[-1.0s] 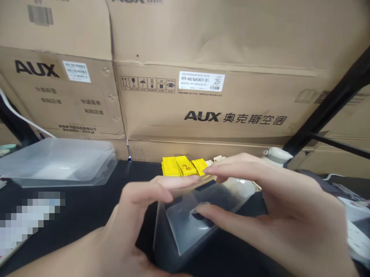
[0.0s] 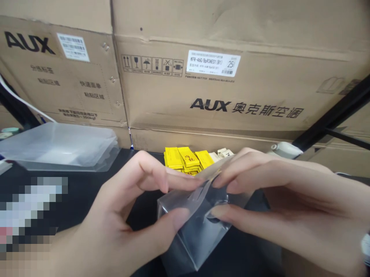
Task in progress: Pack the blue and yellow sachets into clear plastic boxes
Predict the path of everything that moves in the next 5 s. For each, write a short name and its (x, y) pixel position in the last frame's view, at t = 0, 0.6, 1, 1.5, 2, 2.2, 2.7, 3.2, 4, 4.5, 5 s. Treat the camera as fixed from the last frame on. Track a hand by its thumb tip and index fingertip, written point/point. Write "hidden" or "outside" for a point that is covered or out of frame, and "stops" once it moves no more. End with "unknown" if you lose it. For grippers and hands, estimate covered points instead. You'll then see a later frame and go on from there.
clear plastic box of blue sachets: (205, 214) (201, 218) (203, 209) (198, 218) (192, 215) (191, 216) (192, 215) (195, 219) (191, 216) (195, 203) (187, 198)
left hand: (178, 214)/(168, 198) (176, 208)/(161, 199) (199, 239)/(162, 203) (194, 207)/(168, 186) (184, 209)/(164, 198) (185, 211)/(169, 202) (180, 210)/(169, 199) (188, 215)/(182, 208) (199, 251)/(186, 207) (164, 210)/(182, 207) (167, 220)/(180, 202)
right hand: (211, 215)/(224, 204) (208, 199)/(222, 174) (203, 200)/(203, 185) (210, 201)/(203, 203) unknown

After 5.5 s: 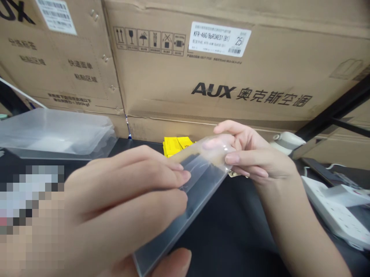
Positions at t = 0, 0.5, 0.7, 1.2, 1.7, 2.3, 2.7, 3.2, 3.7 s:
left hand: (177, 230)/(185, 199) (176, 252)/(187, 213) (179, 240)/(185, 207) (170, 200)/(184, 199) (168, 208)/(185, 202) (170, 224)/(185, 210) (188, 210)/(191, 214) unknown
right hand: (221, 158)/(213, 135) (231, 171)/(212, 139) (228, 170)/(214, 139) (220, 165)/(219, 143) (222, 160)/(229, 140) (226, 169)/(224, 164) (229, 175)/(228, 172) (235, 176)/(234, 177) (232, 184)/(234, 162)

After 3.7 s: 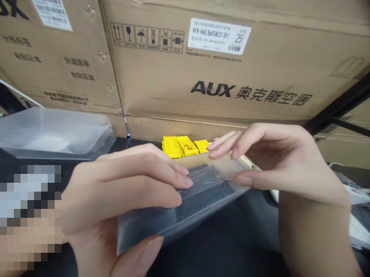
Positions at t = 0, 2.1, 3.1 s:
clear plastic box of blue sachets: (186, 202) (125, 134) (139, 123)
left hand: (168, 216)/(181, 204) (114, 124)/(117, 100) unknown
right hand: (232, 184)/(234, 162) (231, 139)/(228, 128) (233, 133)/(229, 128)

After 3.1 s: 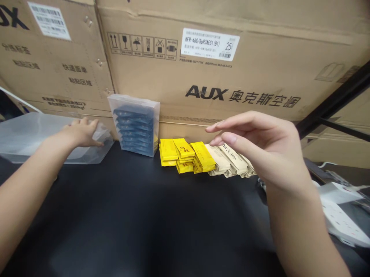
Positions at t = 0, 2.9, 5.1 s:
clear plastic box for yellow sachets: hidden (84, 199) (124, 192)
yellow sachet: (168, 148) (168, 148) (187, 163)
right hand: (220, 135)/(216, 130) (193, 139)/(188, 139) (187, 158)/(188, 156)

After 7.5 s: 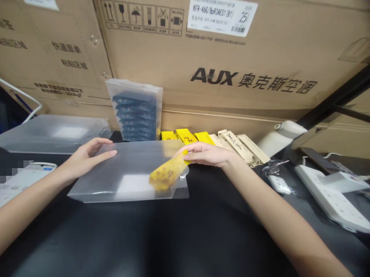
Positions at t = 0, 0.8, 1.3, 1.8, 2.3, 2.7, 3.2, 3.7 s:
clear plastic box for yellow sachets: (133, 172) (179, 210) (174, 230) (165, 214) (142, 197) (142, 207) (143, 206) (137, 179)
yellow sachet: (169, 172) (134, 215) (120, 222) (118, 194) (94, 176) (101, 180) (102, 180) (94, 169)
yellow sachet: (169, 136) (169, 136) (169, 136) (169, 136) (169, 136) (169, 136) (168, 137) (193, 128)
left hand: (118, 152)/(113, 145) (132, 189)/(143, 161) (135, 217)/(146, 168) (134, 178)/(139, 152) (118, 154)/(122, 146) (125, 163)/(129, 151) (126, 163)/(129, 151) (116, 151)/(118, 143)
right hand: (184, 161)/(175, 160) (151, 200)/(144, 199) (140, 210)/(140, 176) (146, 202)/(141, 171) (205, 143)/(204, 149) (181, 155)/(173, 153) (179, 153)/(172, 147) (195, 134)/(205, 114)

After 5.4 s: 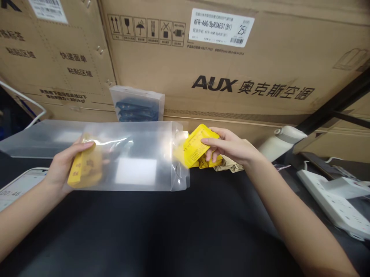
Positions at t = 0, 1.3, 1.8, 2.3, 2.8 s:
clear plastic box for yellow sachets: hidden (138, 164) (143, 175) (170, 195) (180, 217)
yellow sachet: hidden (92, 167) (98, 175) (117, 199) (121, 213)
yellow sachet: (195, 145) (173, 167) (167, 176) (155, 183) (150, 202)
right hand: (200, 142)/(199, 138) (188, 170)/(179, 162) (182, 175)/(170, 168) (173, 185)/(162, 181) (163, 202)/(155, 195)

